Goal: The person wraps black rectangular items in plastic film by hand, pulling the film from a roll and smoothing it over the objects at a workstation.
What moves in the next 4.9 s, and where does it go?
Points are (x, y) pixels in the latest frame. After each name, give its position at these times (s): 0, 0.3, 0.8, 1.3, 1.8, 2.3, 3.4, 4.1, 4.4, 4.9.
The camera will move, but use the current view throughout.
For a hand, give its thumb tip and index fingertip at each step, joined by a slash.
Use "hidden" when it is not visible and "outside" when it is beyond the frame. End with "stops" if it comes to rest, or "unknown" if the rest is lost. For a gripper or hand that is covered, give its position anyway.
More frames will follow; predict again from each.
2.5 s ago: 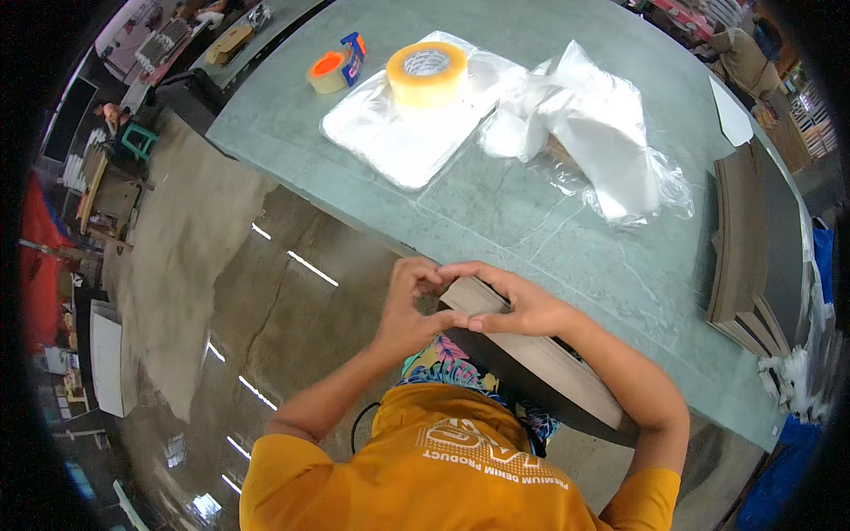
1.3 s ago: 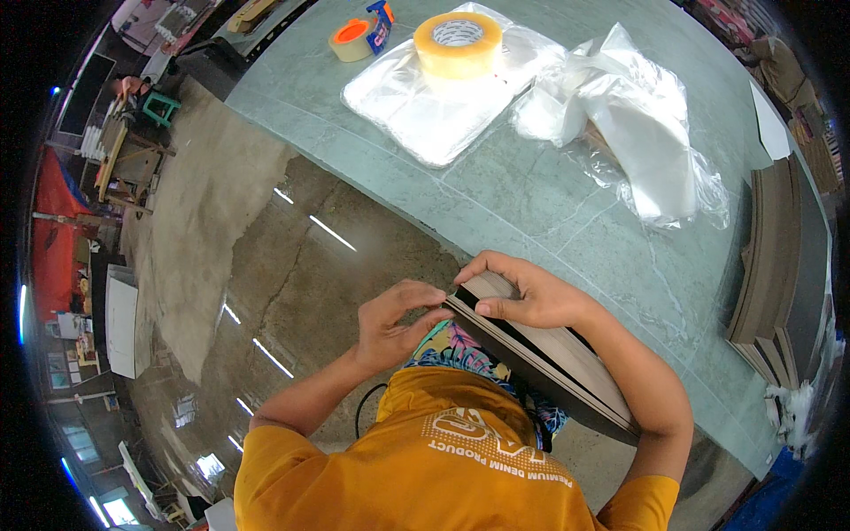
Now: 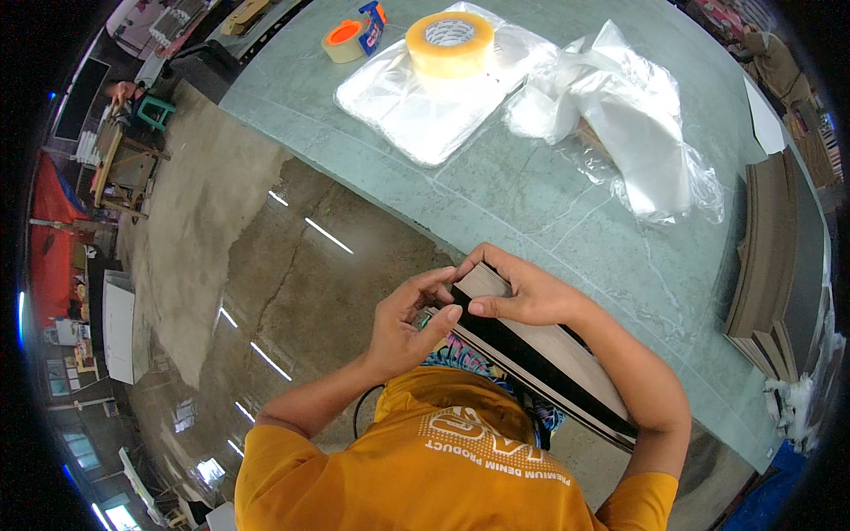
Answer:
left hand: (455, 312)/(456, 285) (454, 314)/(455, 281) (454, 315)/(455, 285) (458, 316)/(455, 279) (462, 311)/(464, 273) (460, 313)/(464, 280) (468, 309)/(468, 272) (476, 306)/(478, 260) stops
right hand: (471, 310)/(464, 275) (473, 309)/(464, 277) (478, 291)/(468, 272) (480, 294)/(469, 271) (480, 290)/(469, 272) (485, 276)/(470, 272) (491, 267)/(472, 272) (491, 273)/(467, 273) (494, 265)/(474, 267) (497, 262)/(475, 263)

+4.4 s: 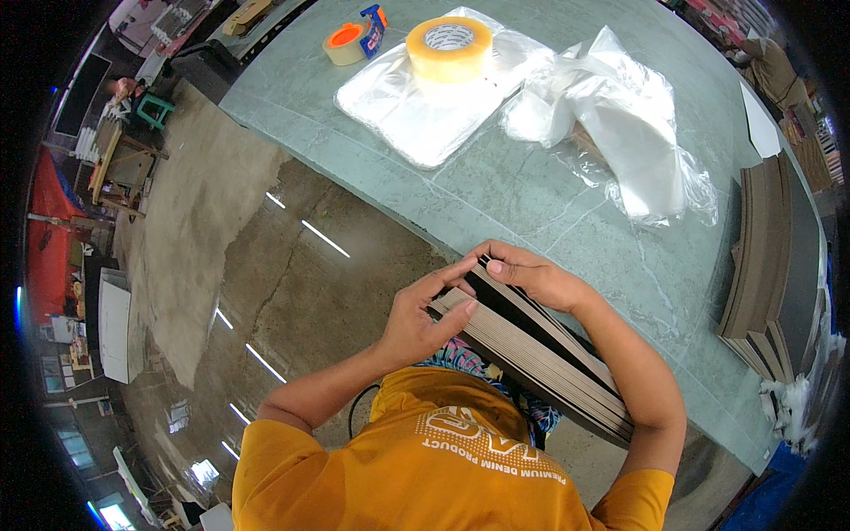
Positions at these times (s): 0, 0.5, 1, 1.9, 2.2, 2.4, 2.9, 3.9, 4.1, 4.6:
thick stack of black boards: (534, 361) (534, 362) (532, 364) (560, 367) (554, 368) (552, 361) (555, 362) (575, 325) (588, 304) (592, 303)
thin bundle of black boards: hidden hidden (559, 334) (634, 317) hidden hidden (807, 274) (798, 263) stops
bunch of crumpled clear plastic bags: (612, 123) (612, 123) (612, 123) (612, 123) (612, 123) (612, 123) (612, 123) (612, 123) (612, 123) (649, 167)
left hand: (470, 307)/(473, 261) (470, 311)/(471, 265) (469, 311)/(467, 265) (471, 287)/(469, 277) (466, 286)/(463, 279) (461, 283)/(459, 276) (470, 292)/(467, 279) (716, 422)/(721, 367) (750, 303)/(753, 252) (643, 154)/(655, 123)
right hand: (490, 265)/(470, 268) (492, 262)/(471, 264) (495, 284)/(475, 261) (717, 388)/(726, 366) unknown

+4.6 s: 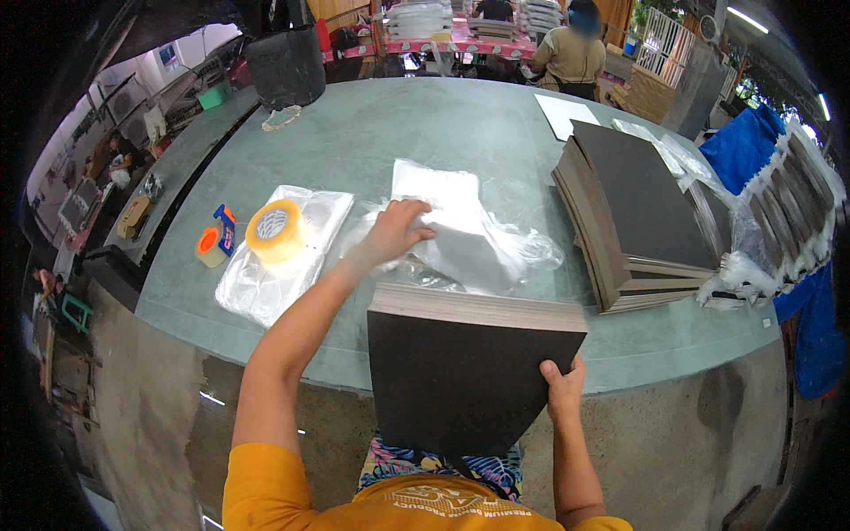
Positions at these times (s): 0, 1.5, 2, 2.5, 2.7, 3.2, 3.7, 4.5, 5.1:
large roll of clear yellowish tape: (276, 231) (276, 231) (272, 228) (262, 241) (294, 342) (337, 402) (298, 358) (273, 240) (273, 240)
bunch of crumpled clear plastic bags: (458, 239) (459, 231) (459, 231) (459, 231) (459, 231) (459, 231) (459, 231) (459, 231) (474, 229)
left hand: (435, 239)/(433, 209) (404, 317)/(389, 286) (292, 256)/(274, 231) (271, 307)/(252, 281) (276, 399)/(248, 365) (298, 444)/(290, 376) (269, 399)/(242, 342) (245, 240)/(227, 229) (440, 226)/(475, 206)
right hand: (547, 366)/(553, 344) (532, 357)/(543, 340) (578, 357)/(592, 338) (320, 370)/(320, 350) (306, 379)/(308, 360) (373, 465)/(369, 425) (349, 423)/(361, 367) (543, 395)/(539, 392) (602, 396)/(595, 413)

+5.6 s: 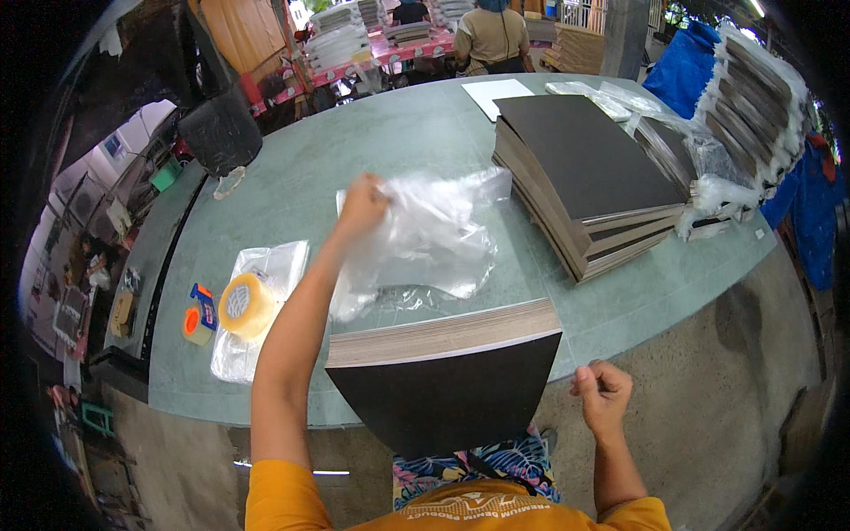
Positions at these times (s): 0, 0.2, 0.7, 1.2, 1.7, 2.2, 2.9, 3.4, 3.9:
bunch of crumpled clear plastic bags: (422, 228) (416, 215) (429, 340) (455, 425) (455, 451) (447, 447) (500, 447) (438, 449) (442, 461)
left hand: (393, 197)/(385, 181) (368, 199)/(370, 182) (374, 404)/(361, 354) (468, 430)/(459, 405) (452, 455)/(435, 428) (436, 440)/(428, 422) (529, 479)/(526, 435) (345, 443)/(344, 432) (469, 473)/(475, 450)
right hand: (583, 369)/(582, 385) (591, 367)/(586, 385) (526, 397)/(471, 371) (488, 438)/(480, 405) (483, 451)/(470, 423) (510, 478)/(497, 452) (538, 426)/(535, 420) (594, 394)/(580, 390) (493, 441)/(488, 431)

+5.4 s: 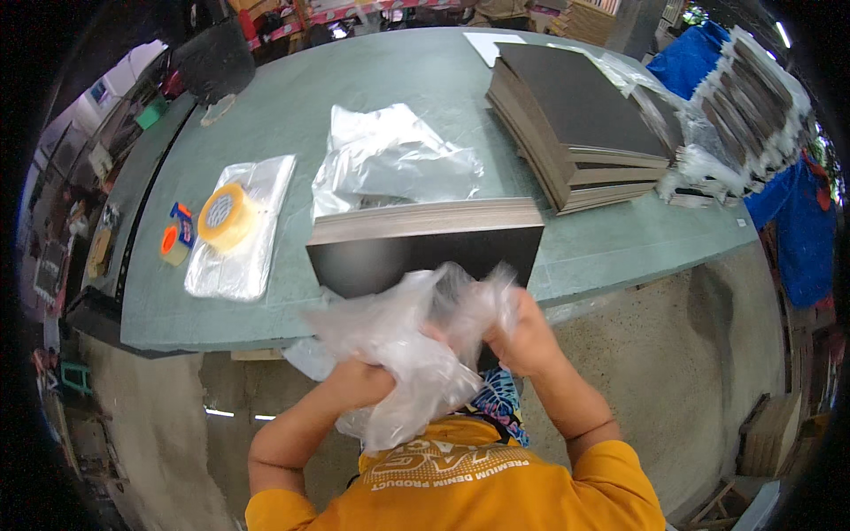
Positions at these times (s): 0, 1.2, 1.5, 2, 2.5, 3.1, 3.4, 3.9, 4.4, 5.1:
bunch of crumpled clear plastic bags: (405, 345) (303, 329) (304, 343) (322, 384) (320, 330) (310, 421) (303, 418) (334, 410) (329, 412) (444, 340)
single black board with white back: hidden hidden hidden (424, 284) (426, 324) (439, 411) (440, 432) (446, 443) (452, 457) (452, 457)
single clear plastic bag: hidden (440, 391) (483, 370) (476, 334) (418, 294) (445, 442) (448, 461) (452, 456) (453, 465) (453, 465)
left hand: (413, 367)/(417, 337) (344, 364)/(347, 356) (370, 429)/(374, 419) (346, 383)/(342, 359) (300, 304)/(310, 256) (340, 445)/(350, 440) (320, 460)/(338, 461) (369, 413)/(370, 414) (339, 389)/(337, 377) (432, 331)/(429, 310)
right hand: (468, 336)/(456, 314) (537, 433)/(523, 422) (549, 357)/(541, 334) (575, 279)/(584, 263) (572, 279)/(549, 234) (558, 415)/(529, 410) (545, 418)/(522, 410) (525, 401)/(512, 395) (544, 352)/(532, 355) (443, 374)/(433, 355)

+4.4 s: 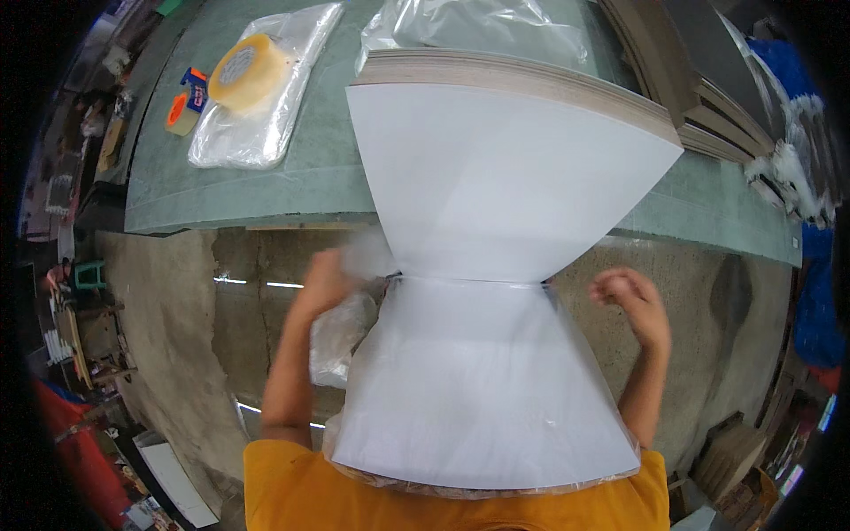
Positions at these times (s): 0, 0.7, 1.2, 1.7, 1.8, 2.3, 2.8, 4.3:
bunch of crumpled clear plastic bags: (348, 305) (513, 248) (475, 249) (507, 243) (490, 239) (510, 278) (524, 261) (376, 218)
left hand: (364, 279)/(363, 263) (508, 236)/(510, 208) (429, 156)/(448, 141) (466, 238)/(453, 200) (451, 223)/(437, 191) (458, 241)/(464, 204) (416, 233)/(407, 190) (415, 216)/(406, 166)
right hand: (612, 293)/(594, 290) (497, 287)/(488, 259) (534, 306)/(524, 277) (608, 287)/(600, 228) (640, 314)/(589, 248) (585, 309)/(564, 296) (650, 264)/(640, 261) (600, 300)/(599, 281)

